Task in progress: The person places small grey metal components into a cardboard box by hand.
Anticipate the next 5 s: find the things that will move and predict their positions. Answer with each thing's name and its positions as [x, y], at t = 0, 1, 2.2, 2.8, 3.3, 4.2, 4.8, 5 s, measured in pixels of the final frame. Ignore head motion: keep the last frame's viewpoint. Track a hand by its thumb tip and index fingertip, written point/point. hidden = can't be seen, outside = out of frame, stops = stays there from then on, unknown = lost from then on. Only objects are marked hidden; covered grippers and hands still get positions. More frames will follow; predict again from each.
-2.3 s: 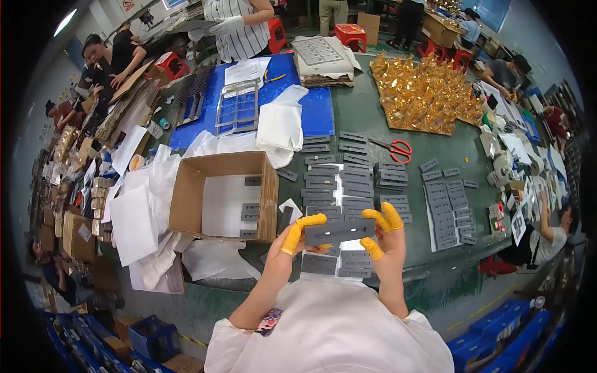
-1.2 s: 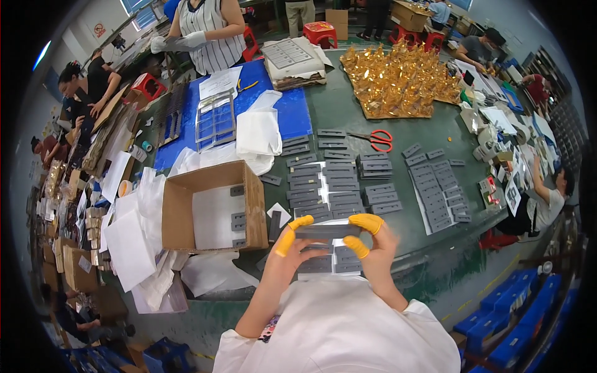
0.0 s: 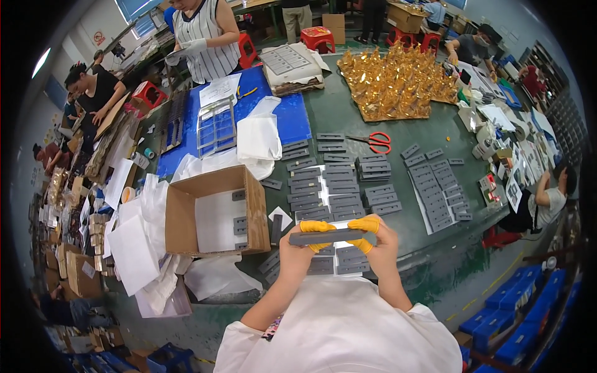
grey slotted metal plate: [326, 237] [327, 243] [416, 146] [408, 141] stops
grey slotted metal plate: [240, 225] [240, 225] hidden [238, 226] [249, 229] [276, 237] [283, 238] [285, 237]
left hand: [330, 238]/[323, 225] [321, 247]/[320, 233] [218, 220]/[210, 206] [246, 238]/[233, 222] [239, 237]/[239, 230] [255, 245]/[263, 245] [235, 229]/[277, 240] [243, 226]/[280, 239]
right hand: [345, 240]/[353, 224] [344, 238]/[346, 222] [425, 152]/[424, 141] [416, 139]/[410, 130] [398, 184]/[395, 170] [303, 245]/[300, 208] [318, 235]/[326, 196] [319, 234]/[328, 194]

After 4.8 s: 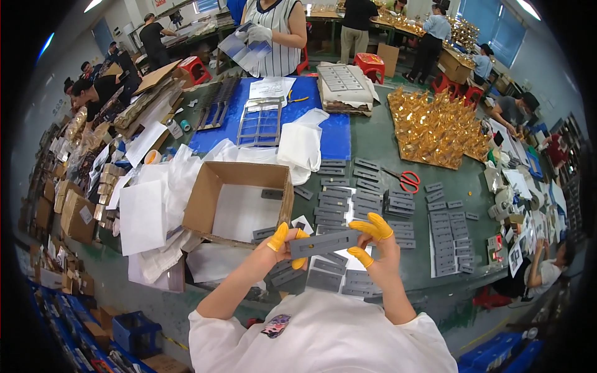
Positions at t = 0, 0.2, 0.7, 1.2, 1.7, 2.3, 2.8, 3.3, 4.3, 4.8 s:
grey slotted metal plate: [324, 243] [325, 243] [331, 243] [342, 246] [381, 260] [415, 266] [439, 271] [454, 265] [459, 251] [474, 244]
left hand: [280, 223]/[312, 245] [287, 223]/[315, 244] [305, 238]/[318, 244] [301, 232]/[324, 241] [348, 262]/[356, 249] [387, 272]/[390, 259] [417, 282]/[418, 263] [417, 277]/[421, 261] [421, 269]/[416, 243] [431, 262]/[431, 241]
right hand: [351, 250]/[368, 217] [352, 249]/[370, 215] [355, 253]/[370, 220] [359, 257]/[381, 225] [391, 269]/[396, 252] [413, 273]/[422, 256] [413, 270]/[419, 258] [435, 269]/[433, 257] [438, 256]/[440, 244] [452, 247]/[458, 237]

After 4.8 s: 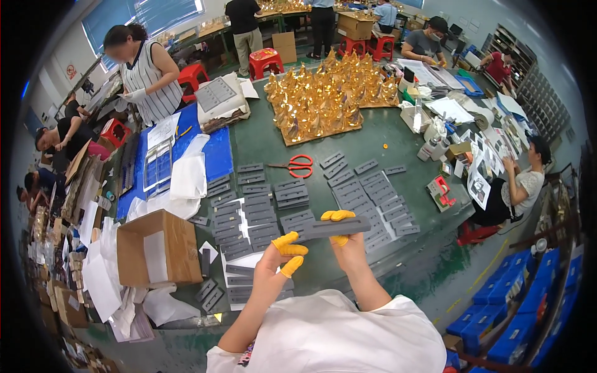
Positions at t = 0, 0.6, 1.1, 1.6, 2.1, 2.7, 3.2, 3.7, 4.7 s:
grey slotted metal plate: [336, 228] [285, 263] [288, 259] [291, 263] [321, 236] [323, 245] [302, 232] [300, 235] [308, 266]
grey slotted metal plate: [378, 242] [378, 242] [378, 242] [378, 242] [378, 242] [378, 242] [377, 247] [374, 251] [321, 245]
left hand: [301, 260]/[294, 236] [295, 232]/[311, 230] [308, 239]/[323, 237] [304, 232]/[315, 233] [283, 237]/[291, 238] [303, 252]/[303, 235] [281, 238]/[281, 226] [279, 241]/[280, 227] [287, 269]/[288, 254]
right hand: [328, 233]/[334, 218] [302, 260]/[300, 249] [296, 266]/[311, 231] [304, 254]/[302, 245] [312, 244]/[315, 232] [315, 252]/[317, 232] [373, 257]/[390, 236] [385, 260]/[391, 251] [349, 245]/[350, 237]

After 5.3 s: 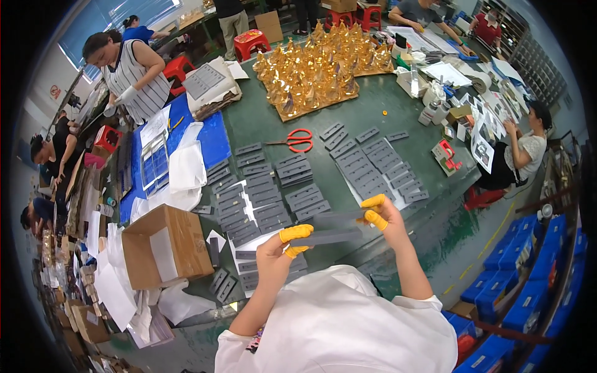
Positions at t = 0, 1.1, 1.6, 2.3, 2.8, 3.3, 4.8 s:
grey slotted metal plate: [325, 238] [315, 238] [298, 247] [325, 234] [322, 234] [312, 237] [312, 237]
grey slotted metal plate: [338, 217] [382, 222] stops
grey slotted metal plate: hidden hidden hidden [199, 271] [192, 266] [189, 229] [272, 230]
left hand: [303, 245]/[305, 229] [296, 249]/[297, 233] [274, 257]/[273, 251] [203, 257]/[202, 251] [189, 261]/[190, 256] [185, 243]/[191, 235] [232, 237]/[251, 218]
right hand: [366, 214]/[366, 205] [355, 218]/[348, 206] [311, 254]/[303, 239] [340, 238]/[334, 223] [334, 233]/[332, 222] [273, 225]/[270, 200] [297, 236]/[293, 202]

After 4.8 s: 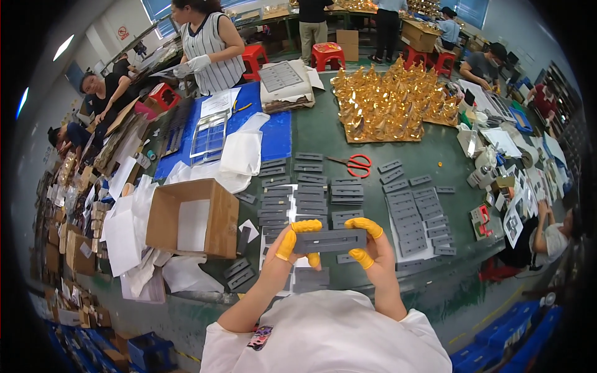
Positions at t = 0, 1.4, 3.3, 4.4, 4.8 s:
grey slotted metal plate: [329, 241] [341, 237] [332, 244] [356, 243] [351, 241]
left hand: [291, 235]/[311, 224] [308, 236]/[327, 225] [331, 256]/[326, 232] [332, 259]/[329, 242] [343, 260]/[339, 240]
right hand: [349, 253]/[356, 222] [360, 246]/[366, 217] [339, 248]/[343, 232] [356, 248]/[349, 235] [349, 247]/[340, 236]

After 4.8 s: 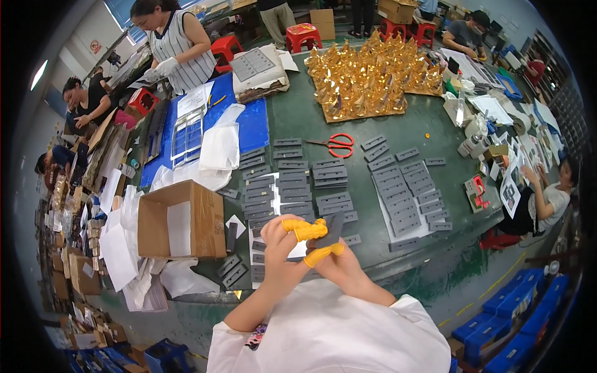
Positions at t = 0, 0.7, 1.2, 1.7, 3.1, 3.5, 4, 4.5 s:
grey slotted metal plate: [330, 231] [315, 233] [324, 236] [329, 238] [334, 236] [348, 216] [413, 139] [402, 142]
left hand: [324, 253]/[316, 232] [326, 248]/[306, 215] [309, 244]/[306, 226] [315, 250]/[309, 223] [320, 253]/[319, 223] [316, 239]/[313, 208] [181, 211]/[176, 201] [208, 237]/[205, 229]
right hand: [330, 237]/[319, 227] [338, 236]/[331, 224] [331, 243]/[347, 213] [335, 242]/[356, 211] [340, 242]/[364, 203] [358, 225]/[357, 205] [416, 145]/[414, 137] [414, 143]/[410, 136]

